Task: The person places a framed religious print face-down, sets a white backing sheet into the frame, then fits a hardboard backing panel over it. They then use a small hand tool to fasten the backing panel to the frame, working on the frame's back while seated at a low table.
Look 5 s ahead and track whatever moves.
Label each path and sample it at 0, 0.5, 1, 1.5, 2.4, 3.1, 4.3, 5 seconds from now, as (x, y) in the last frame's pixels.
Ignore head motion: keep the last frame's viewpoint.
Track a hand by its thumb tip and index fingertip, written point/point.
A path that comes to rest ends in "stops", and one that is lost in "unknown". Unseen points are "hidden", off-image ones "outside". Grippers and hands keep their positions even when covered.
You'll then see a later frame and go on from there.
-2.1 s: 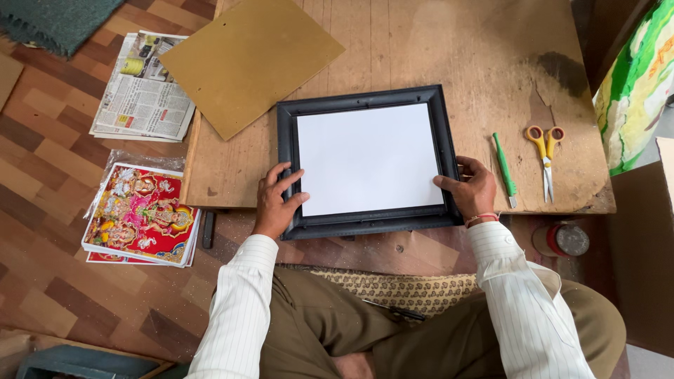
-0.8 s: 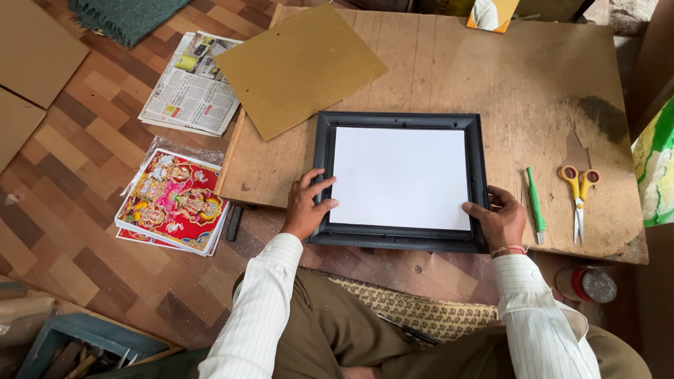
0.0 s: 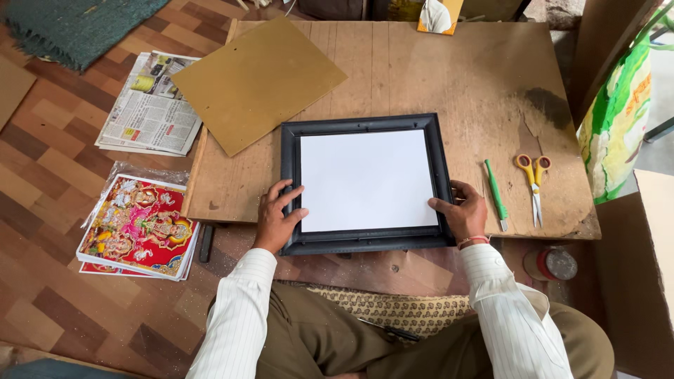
picture frame with religious print: (365, 183) (366, 183) (368, 183) (365, 182) (365, 183) (367, 184) (367, 190) (380, 185)
brown hardboard backing panel: (258, 83) (258, 83) (258, 83) (258, 83) (258, 83) (258, 83) (321, 78) (403, 163)
left hand: (307, 212)/(302, 189) (306, 212)/(301, 189) (307, 211)/(303, 193) (305, 211)/(302, 193) (305, 211)/(300, 194) (269, 186)/(259, 174) (231, 176)/(227, 164) (289, 194)/(283, 184)
right hand: (432, 202)/(451, 184) (432, 201)/(451, 184) (433, 201)/(454, 185) (432, 202)/(452, 183) (431, 202)/(452, 184) (438, 196)/(456, 183) (541, 151)/(488, 144) (499, 181)/(494, 159)

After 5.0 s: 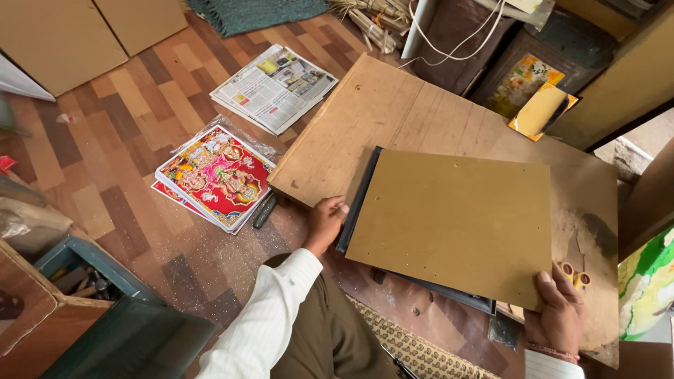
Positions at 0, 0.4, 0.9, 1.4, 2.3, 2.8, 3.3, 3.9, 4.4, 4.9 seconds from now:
picture frame with religious print: (430, 234) (427, 232) (431, 228) (408, 227) (411, 228) (415, 223) (480, 257) (489, 302) (455, 291) (434, 207)
brown hardboard backing panel: (455, 224) (448, 222) (439, 222) (408, 227) (411, 228) (415, 223) hidden hidden hidden (434, 207)
left hand: (348, 206)/(345, 195) (351, 212)/(352, 203) (355, 217)/(352, 205) (347, 220)/(341, 204) (353, 206)/(343, 196) (362, 198)/(350, 194) (363, 182)/(361, 177) (335, 229)/(331, 230) (325, 221)/(321, 218) (366, 179)/(361, 167)
right hand: (545, 274)/(544, 254) (532, 268)/(532, 250) (512, 274)/(515, 259) (471, 274)/(489, 267) (472, 252)/(483, 255) (468, 247)/(481, 249) (614, 298)/(639, 297) (639, 369)/(670, 373) (609, 350)/(629, 351) (502, 252)/(516, 245)

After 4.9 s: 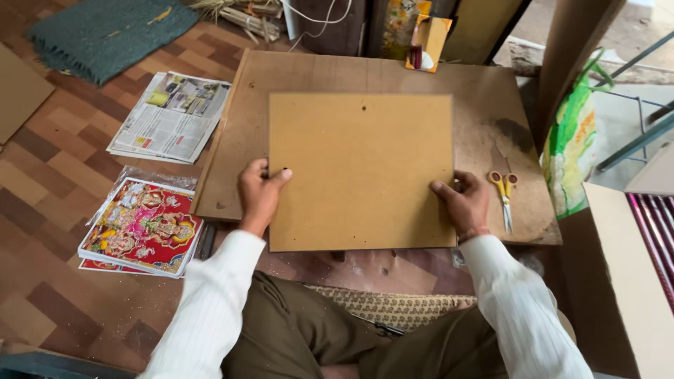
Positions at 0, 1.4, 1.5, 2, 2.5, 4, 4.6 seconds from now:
left hand: (287, 172)/(278, 163) (309, 234)/(306, 230) (294, 226)/(292, 223) (297, 225)/(296, 227) (326, 235)/(324, 235) (361, 256)/(365, 258) (343, 216)/(356, 200)
right hand: (436, 186)/(447, 175) (386, 288)/(385, 282) (379, 273)/(383, 264) (368, 249)/(369, 245) (378, 264)/(376, 254) (372, 257)/(371, 254) (366, 215)/(365, 214)

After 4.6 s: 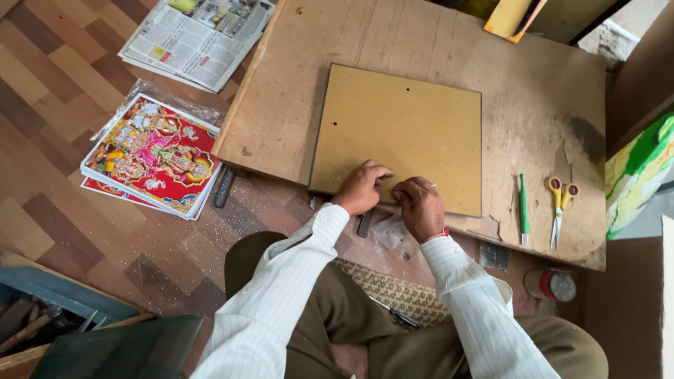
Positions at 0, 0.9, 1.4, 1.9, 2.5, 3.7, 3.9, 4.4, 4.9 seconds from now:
black-handled screwdriver: (402, 318) (402, 318) (402, 318) (402, 318) (388, 308) (422, 186) (417, 173) (412, 168) (410, 169)
left hand: (372, 187)/(390, 173) (374, 187)/(389, 169) (385, 185)/(384, 183) (385, 184)/(383, 186) (385, 184)/(381, 181) (384, 184)/(388, 179) stops
right hand: (399, 193)/(398, 191) (397, 194)/(393, 191) (397, 200)/(397, 191) (386, 257)/(384, 253) (383, 305)/(384, 296) (419, 182)/(437, 155) (403, 169)/(418, 144) (404, 167)/(413, 142) (406, 169)/(408, 146)

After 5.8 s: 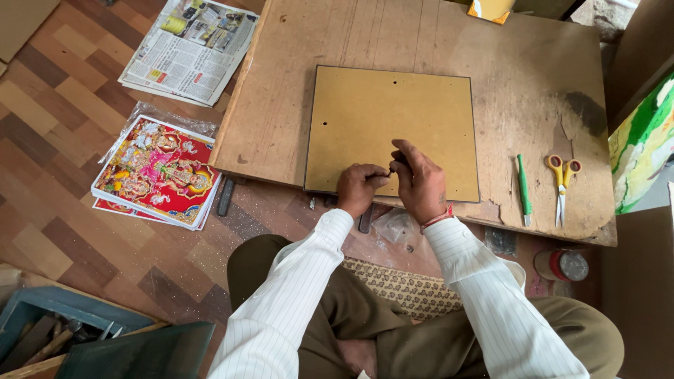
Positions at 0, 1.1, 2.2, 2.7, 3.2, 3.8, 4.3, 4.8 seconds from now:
right hand: (398, 162)/(398, 141) (394, 163)/(395, 141) (391, 164)/(397, 150) (399, 163)/(392, 140) (395, 162)/(386, 145) (394, 159)/(402, 153) (390, 159)/(397, 156) (392, 160)/(397, 155)

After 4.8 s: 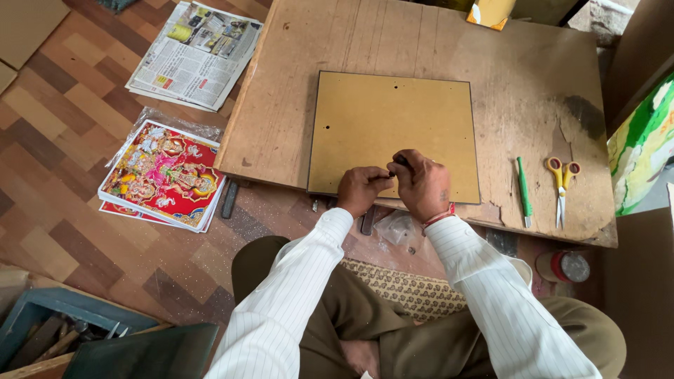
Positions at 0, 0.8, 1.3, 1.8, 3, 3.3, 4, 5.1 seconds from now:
picture frame with religious print: (394, 136) (394, 136) (394, 136) (394, 136) (394, 136) (394, 136) (407, 133) (406, 129)
brown hardboard backing panel: (394, 136) (394, 136) (394, 136) (394, 136) (394, 136) (394, 136) (407, 133) (406, 129)
black-handled screwdriver: (398, 163) (397, 165) (395, 164) (398, 163) (391, 298) stops
left hand: (392, 182)/(387, 176) (391, 185)/(389, 178) (392, 182)/(390, 175) (392, 181)/(391, 176) (382, 180)/(378, 179) (375, 179)/(376, 173) (338, 180)/(332, 180) (357, 189)/(364, 184)
right hand: (394, 162)/(399, 158) (393, 164)/(399, 158) (398, 163)/(396, 152) (397, 162)/(403, 160) (387, 276)/(386, 268) (405, 235)/(406, 233) (405, 229)/(406, 225) (379, 189)/(375, 185)

